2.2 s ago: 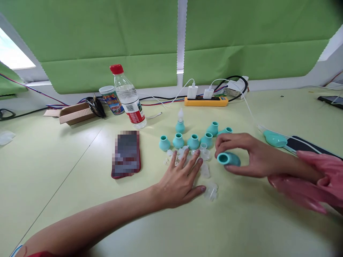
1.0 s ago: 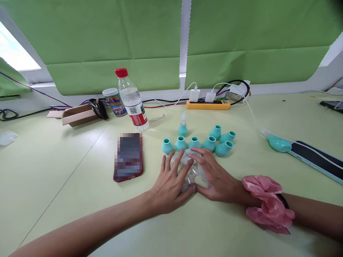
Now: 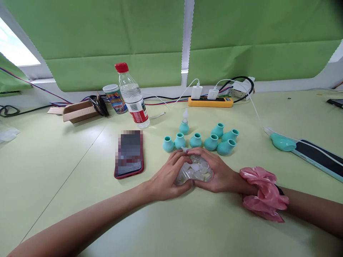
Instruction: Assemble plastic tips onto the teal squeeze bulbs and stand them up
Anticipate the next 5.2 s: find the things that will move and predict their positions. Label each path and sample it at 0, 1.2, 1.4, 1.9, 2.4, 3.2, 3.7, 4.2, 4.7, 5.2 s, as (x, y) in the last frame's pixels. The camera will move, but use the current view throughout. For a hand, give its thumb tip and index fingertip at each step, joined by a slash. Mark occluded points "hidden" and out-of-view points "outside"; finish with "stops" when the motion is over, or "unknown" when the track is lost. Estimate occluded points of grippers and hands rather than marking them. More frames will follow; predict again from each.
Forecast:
teal squeeze bulb: (184, 127) (184, 127) (184, 127) (184, 127) (190, 122) (209, 163) (212, 161) (202, 188) (209, 190) (204, 186)
teal squeeze bulb: (211, 142) (211, 142) (212, 137) hidden hidden (205, 134) stops
pile of translucent plastic tips: (193, 170) (189, 166) (190, 166) (197, 161) (197, 160) (191, 161) (196, 161) (196, 156) stops
clear plastic tip with white nozzle: (185, 115) (185, 115) (185, 115) (185, 115) (197, 105) (201, 147) (216, 156) (187, 187) (190, 186) (188, 179)
left hand: (193, 183)/(195, 165) (190, 174)/(186, 149) (193, 178)/(190, 152) (195, 182)/(199, 156) (187, 178)/(193, 165) (191, 183)/(197, 171) (189, 181)/(195, 161) (187, 183)/(179, 187) (181, 164)/(181, 189) (183, 163)/(178, 164)
right hand: (193, 181)/(187, 153) (189, 179)/(184, 152) (189, 176)/(185, 148) (183, 135)/(179, 119) (186, 128)/(186, 115) (205, 165)/(201, 163) (210, 171)/(211, 172) (201, 197)/(195, 200) (204, 196)/(200, 202) (198, 188)/(194, 190)

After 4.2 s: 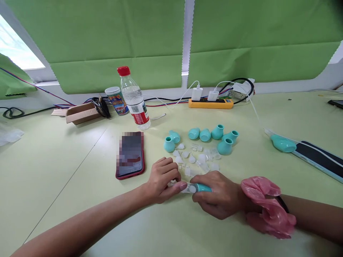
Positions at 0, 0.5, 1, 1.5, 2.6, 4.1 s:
teal squeeze bulb: (203, 188) (209, 191) (204, 187) (206, 181) (204, 181) (208, 173)
clear plastic tip with white nozzle: (187, 188) (190, 186) (188, 179) (183, 175) (187, 171) (185, 164)
left hand: (187, 184)/(179, 187) (182, 165)/(181, 189) (183, 164)/(179, 165) (186, 177)/(191, 168) (185, 172)/(186, 171) (179, 161)/(180, 162)
right hand: (201, 197)/(195, 200) (204, 197)/(200, 202) (199, 188)/(194, 190) (196, 181)/(191, 172) (195, 177)/(192, 173) (197, 171)/(196, 164)

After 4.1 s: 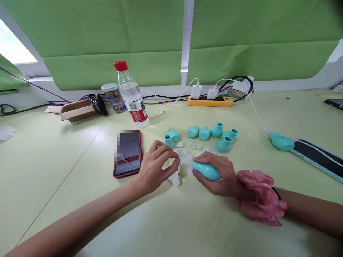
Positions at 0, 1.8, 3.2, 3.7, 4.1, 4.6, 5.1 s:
teal squeeze bulb: (207, 171) (261, 129) (229, 124) stops
pile of translucent plastic tips: (192, 152) (196, 160) (188, 163) (185, 162) (184, 160) (187, 159) (187, 159)
left hand: (178, 159)/(179, 161) (193, 190)/(202, 174) (184, 175)/(181, 162) (183, 171)/(174, 140) (181, 170)/(178, 152) (182, 173)/(186, 169) (178, 169)/(183, 164)
right hand: (196, 170)/(196, 163) (255, 110)/(257, 119) (187, 178)/(181, 152) (185, 172)/(180, 154) (186, 167)/(185, 151) (195, 160)/(188, 154) (197, 162)/(190, 158)

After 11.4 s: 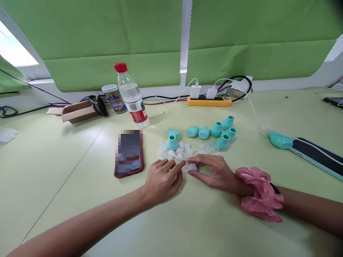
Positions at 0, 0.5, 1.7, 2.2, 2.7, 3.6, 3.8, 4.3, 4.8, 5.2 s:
left hand: (180, 171)/(186, 164) (182, 174)/(187, 165) (192, 178)/(195, 173) (194, 177)/(193, 179) (187, 168)/(186, 186) (189, 172)/(184, 190) stops
right hand: (191, 171)/(186, 162) (192, 172)/(186, 164) (194, 174)/(191, 172) (193, 176)/(190, 173) (192, 177)/(189, 168) (193, 176)/(190, 168) (194, 177)/(191, 169) (192, 178)/(190, 169) (193, 178)/(191, 172) (193, 178)/(189, 171)

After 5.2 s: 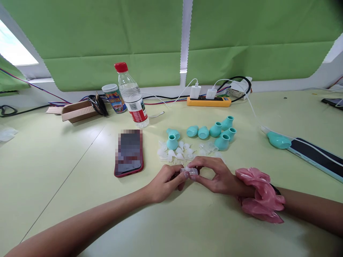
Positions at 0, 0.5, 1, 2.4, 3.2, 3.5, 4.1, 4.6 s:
teal squeeze bulb: (222, 143) (222, 143) (222, 143) (223, 140) (207, 163) (205, 168) (205, 173) (204, 179)
clear plastic tip: (190, 172) (191, 172) (190, 169) (183, 163) (184, 167) (185, 170) (189, 175) (192, 183)
left hand: (189, 172)/(183, 189) (189, 172)/(182, 189) (192, 176)/(192, 176) (188, 170)/(186, 161) (189, 174)/(187, 165) (190, 177)/(189, 169) (190, 182)/(194, 175) (190, 187)/(194, 177)
right hand: (193, 177)/(188, 170) (193, 177)/(189, 171) (193, 174)/(190, 166) (217, 146)/(236, 140) (208, 166)/(204, 163) (202, 167)/(197, 165) (201, 178)/(199, 178) (199, 191)/(201, 188)

